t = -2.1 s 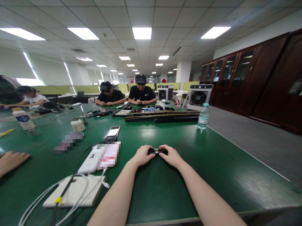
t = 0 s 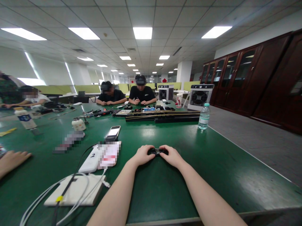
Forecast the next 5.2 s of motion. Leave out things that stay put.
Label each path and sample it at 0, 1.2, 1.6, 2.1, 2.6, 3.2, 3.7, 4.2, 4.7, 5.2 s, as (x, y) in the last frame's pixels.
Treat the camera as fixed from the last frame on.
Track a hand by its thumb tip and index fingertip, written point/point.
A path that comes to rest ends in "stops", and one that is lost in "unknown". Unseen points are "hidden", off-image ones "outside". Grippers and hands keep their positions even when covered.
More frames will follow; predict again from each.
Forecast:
tiny metal piece: hidden hidden hidden hidden hidden hidden (164, 144) (167, 141) stops
right hand: (161, 154)/(158, 149) (159, 156)/(157, 152) (159, 156)/(157, 153) (159, 156)/(157, 153) (159, 155)/(157, 152) (161, 149)/(160, 146) (164, 144)/(164, 140) (167, 141)/(168, 139) stops

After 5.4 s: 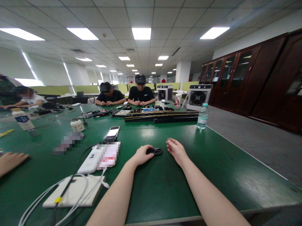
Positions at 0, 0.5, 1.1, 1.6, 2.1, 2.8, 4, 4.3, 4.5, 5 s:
tiny metal piece: (168, 140) (165, 142) (158, 144) hidden hidden hidden hidden hidden hidden hidden
right hand: (167, 140)/(169, 139) (164, 142)/(166, 140) (159, 148)/(157, 144) (158, 153)/(155, 150) (159, 156)/(155, 151) (161, 155)/(156, 150) stops

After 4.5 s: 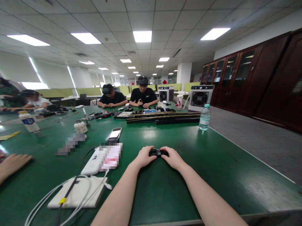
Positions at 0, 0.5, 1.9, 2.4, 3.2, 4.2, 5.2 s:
right hand: (162, 156)/(159, 151) (163, 156)/(159, 151) (163, 154)/(159, 150) (162, 154)/(159, 150) (160, 158)/(157, 154) (163, 149)/(160, 146) (167, 143)/(168, 141)

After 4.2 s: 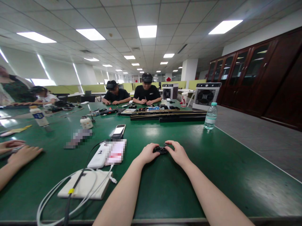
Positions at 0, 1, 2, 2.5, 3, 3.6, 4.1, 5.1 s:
tiny metal piece: hidden (172, 139) (172, 139) (165, 144) hidden hidden hidden hidden
right hand: (167, 147)/(164, 144) (172, 141)/(172, 138) (172, 140)/(172, 138) (166, 147)/(164, 144) (164, 152)/(161, 149) stops

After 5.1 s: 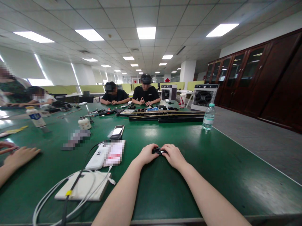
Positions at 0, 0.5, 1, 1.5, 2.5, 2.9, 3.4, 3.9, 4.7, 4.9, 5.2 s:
left hand: (157, 155)/(159, 148) (158, 155)/(158, 149) (157, 155)/(159, 149) (157, 155)/(159, 148) (158, 155)/(159, 147) (158, 154)/(158, 148) (158, 150)/(157, 145) (156, 149)/(157, 143) (156, 156)/(158, 147) stops

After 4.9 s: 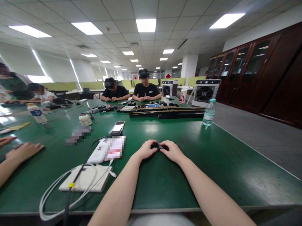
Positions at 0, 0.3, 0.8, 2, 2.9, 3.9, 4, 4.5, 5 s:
right hand: (161, 150)/(159, 146) (161, 149)/(159, 147) (162, 145)/(161, 143) (168, 137)/(168, 135) (170, 135)/(170, 135) (163, 145)/(161, 142) (162, 147)/(160, 144) (162, 151)/(159, 147) (164, 150)/(161, 144)

